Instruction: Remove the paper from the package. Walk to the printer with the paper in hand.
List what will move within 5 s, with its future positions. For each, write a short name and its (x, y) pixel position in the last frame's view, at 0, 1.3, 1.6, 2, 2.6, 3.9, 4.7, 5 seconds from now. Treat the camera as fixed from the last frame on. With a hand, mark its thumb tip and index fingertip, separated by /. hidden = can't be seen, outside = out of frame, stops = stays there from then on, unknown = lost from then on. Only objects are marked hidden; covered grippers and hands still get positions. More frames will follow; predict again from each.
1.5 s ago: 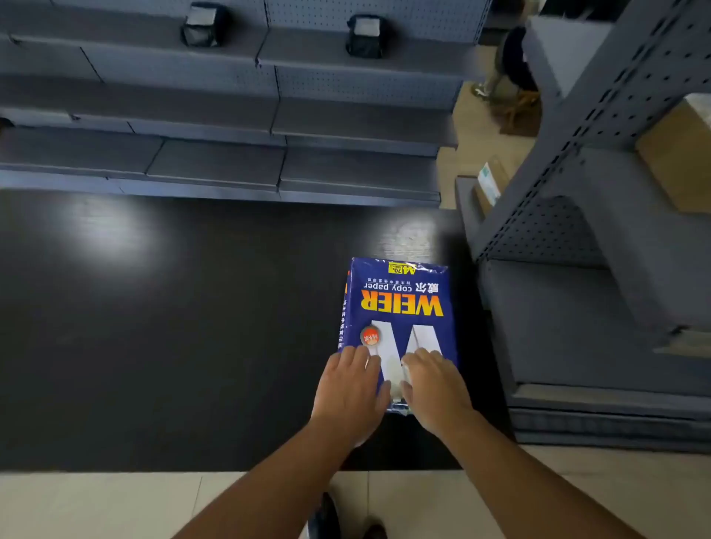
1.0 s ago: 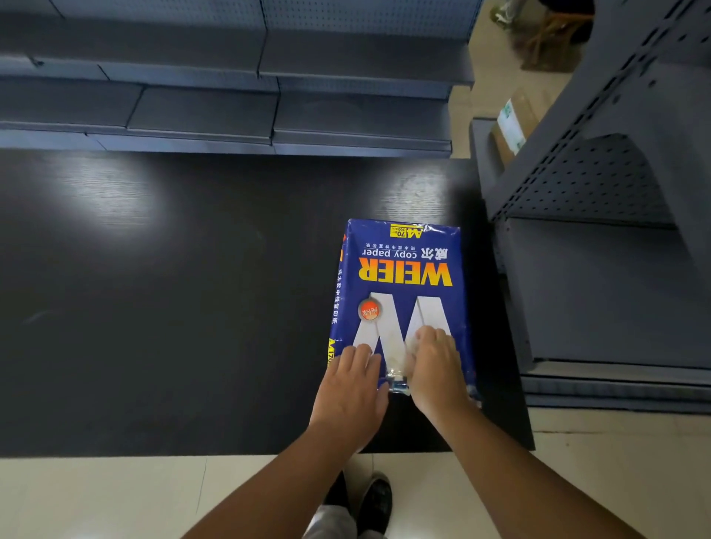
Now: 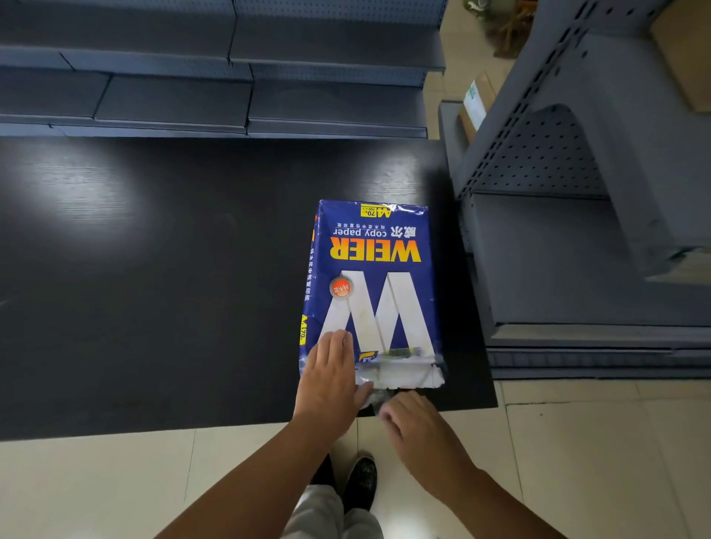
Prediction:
stack of white paper: hidden (392, 369) (378, 398) (381, 446) outside outside outside hidden
left hand: (375, 378)/(348, 335) (370, 382)/(343, 341) (337, 379)/(310, 352) (329, 457)/(295, 413) outside unknown
right hand: (386, 423)/(384, 422) (430, 382)/(433, 377) (442, 421)/(442, 396) (434, 448)/(440, 416) outside outside outside outside

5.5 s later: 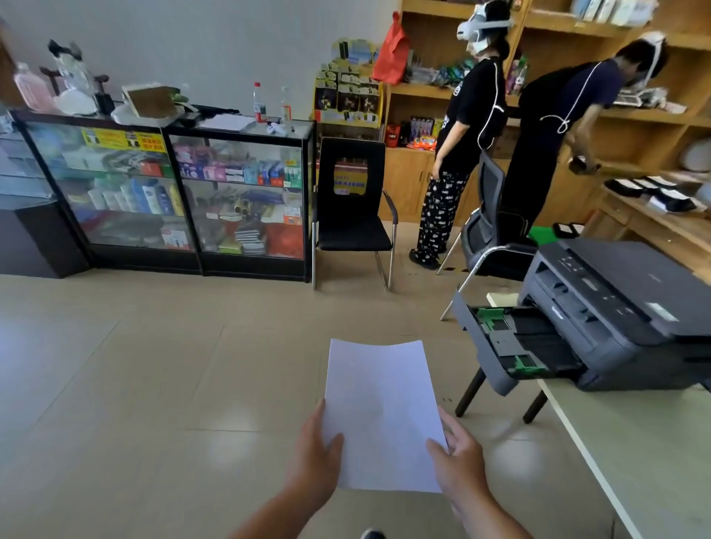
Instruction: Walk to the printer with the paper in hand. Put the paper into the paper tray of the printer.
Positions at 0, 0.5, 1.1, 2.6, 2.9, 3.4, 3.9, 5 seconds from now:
stack of white paper: (383, 416) (402, 263) (439, 219) (527, 236) (536, 238) (548, 244) stops
left hand: (338, 438)/(324, 403) (362, 312)/(351, 293) (412, 269)/(413, 255) (482, 305)/(490, 308) (489, 301)/(497, 304) (487, 301)/(489, 304) (494, 305)/(498, 305) (498, 309)/(500, 306)
right hand: (433, 447)/(434, 410) (428, 325)/(428, 305) (459, 301)/(468, 287) (508, 350)/(526, 358) (521, 349)/(539, 358) (533, 356)/(550, 363) (526, 362)/(526, 361) (527, 366)/(521, 363)

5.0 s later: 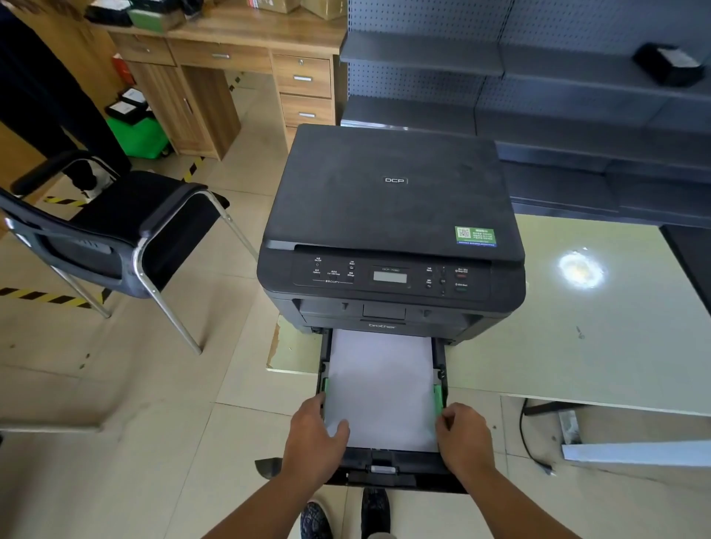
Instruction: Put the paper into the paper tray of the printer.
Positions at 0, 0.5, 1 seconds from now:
black printer paper tray with green guides: (381, 411) (380, 411) (381, 375)
left hand: (344, 418)/(324, 391) (361, 532)/(358, 528) (361, 491)/(361, 432)
right hand: (444, 419)/(440, 427) (384, 506)/(405, 519) (403, 471)/(391, 434)

